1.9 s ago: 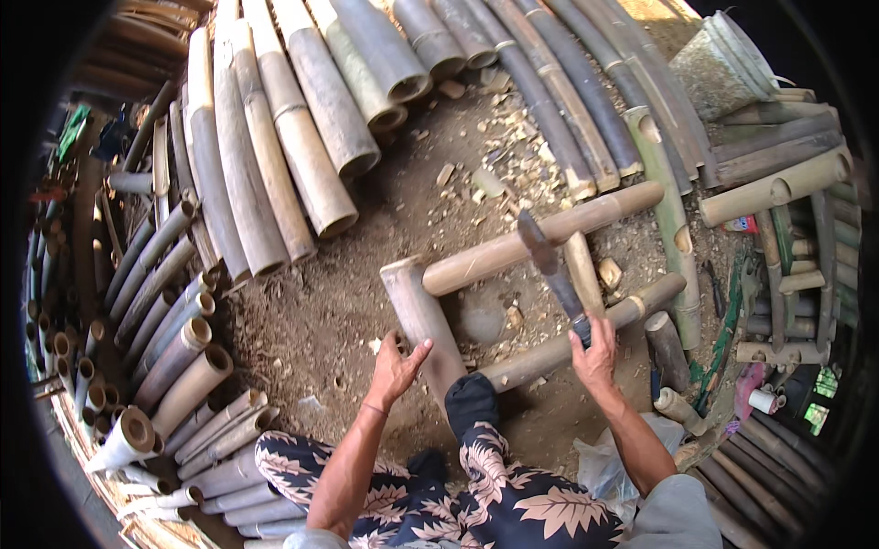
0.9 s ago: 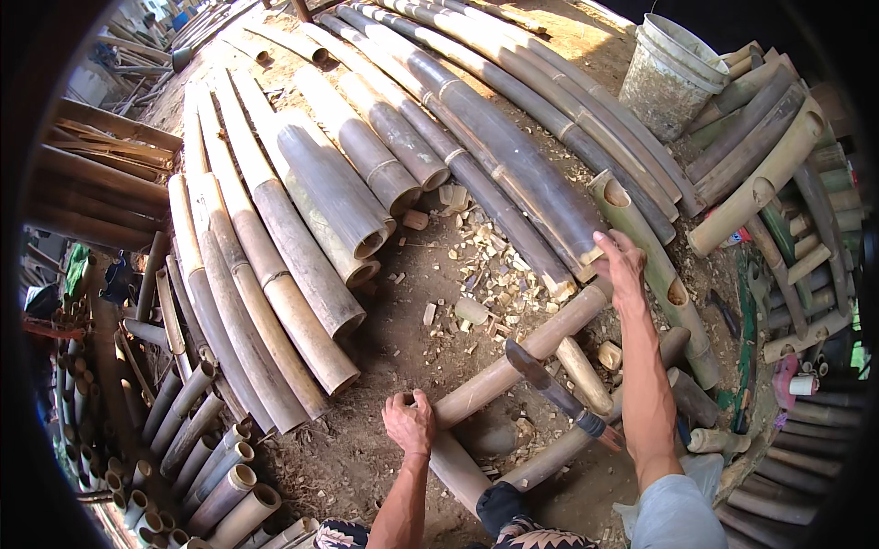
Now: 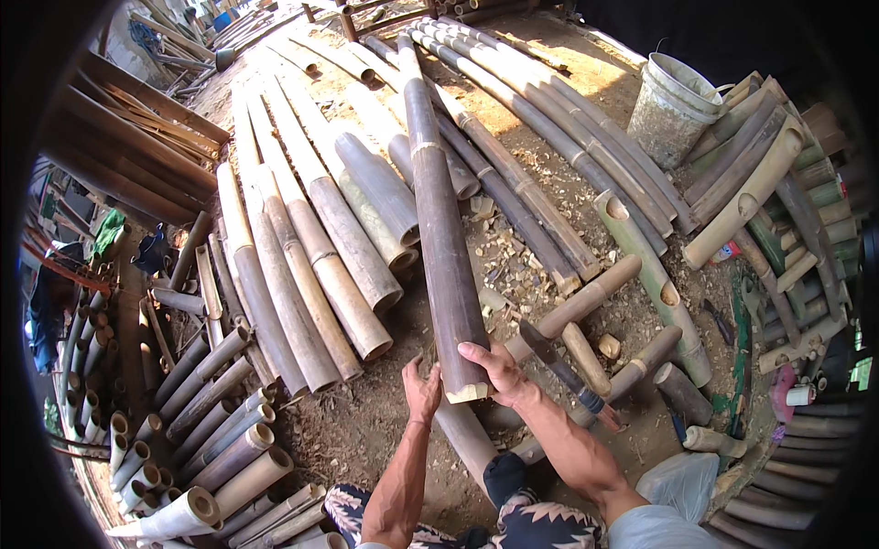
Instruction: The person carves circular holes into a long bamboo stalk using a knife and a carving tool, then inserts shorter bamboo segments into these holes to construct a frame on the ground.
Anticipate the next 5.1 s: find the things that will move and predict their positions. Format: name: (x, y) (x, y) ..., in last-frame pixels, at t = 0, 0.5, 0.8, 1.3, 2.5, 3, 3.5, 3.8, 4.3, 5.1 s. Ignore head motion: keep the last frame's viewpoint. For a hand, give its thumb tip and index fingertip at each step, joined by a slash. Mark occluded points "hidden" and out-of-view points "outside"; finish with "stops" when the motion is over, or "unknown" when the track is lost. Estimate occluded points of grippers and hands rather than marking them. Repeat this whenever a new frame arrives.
long dark bamboo pole: (437, 206) (415, 299) (386, 415) (367, 490) (160, 295) (514, 310) (449, 299) (235, 437) outside (392, 548)
large knife with wooden handle: (567, 375) (567, 375) (567, 375) (567, 375) (567, 375) (567, 375) (567, 375) (567, 375) (590, 413) (508, 449)
left hand: (435, 361)/(425, 356) (437, 512)/(419, 472) outside outside unknown
right hand: (467, 345)/(456, 339) (571, 428)/(564, 392) (449, 459)/(486, 389) outside (192, 507)/(78, 442) unknown

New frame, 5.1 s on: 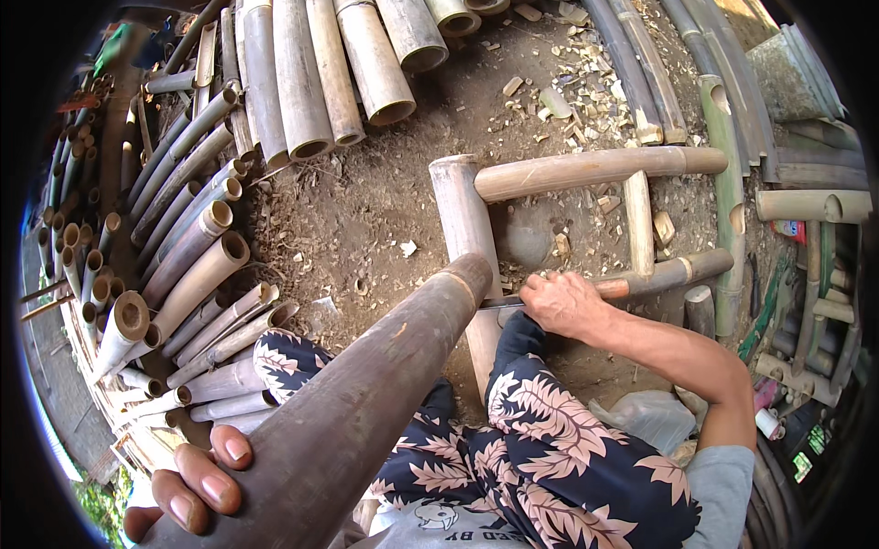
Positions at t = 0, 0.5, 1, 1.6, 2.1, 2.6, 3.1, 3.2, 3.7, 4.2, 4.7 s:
long dark bamboo pole: (330, 425) (332, 423) (320, 422) (181, 295) (597, 90) (650, 79) outside stops
large knife with wooden handle: (529, 296) (532, 301) (551, 253) (651, 235) (767, 329) (767, 329) (767, 329) (767, 329) (802, 314) (850, 271) (844, 294)
right hand: (527, 310)/(536, 303) (535, 311)/(543, 300) (579, 257)/(591, 248) (625, 254)/(667, 230) (574, 456)/(620, 441) (615, 389)/(661, 362) (688, 133)/(708, 128) (671, 173)/(690, 167) (713, 353)/(734, 345) (844, 277)/(842, 288) (820, 329)/(817, 332)

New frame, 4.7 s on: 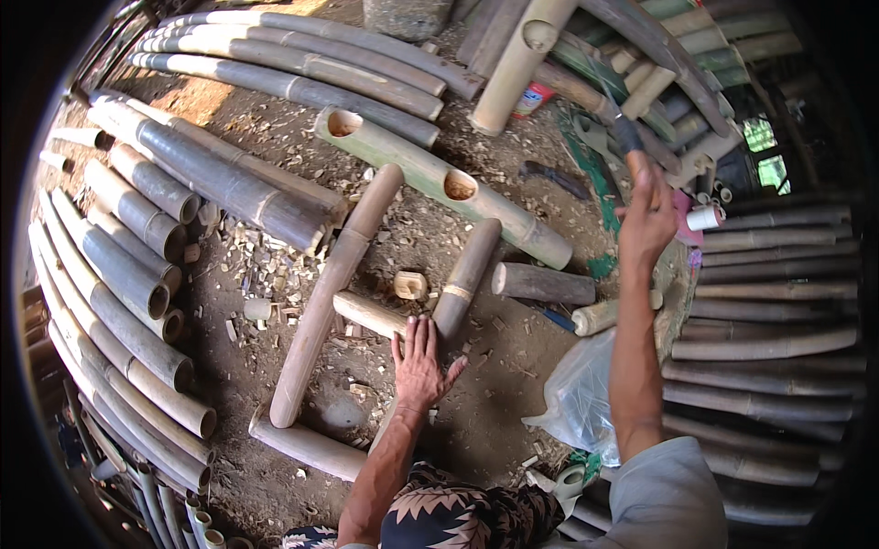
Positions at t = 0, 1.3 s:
large knife with wooden handle: (618, 117) (264, 514)
short pale wooden mallet: (608, 314) (487, 367)
left hand: (463, 356)/(428, 318) (282, 497)/(276, 499)
right hand: (640, 168)/(645, 165) (481, 377)/(457, 344)

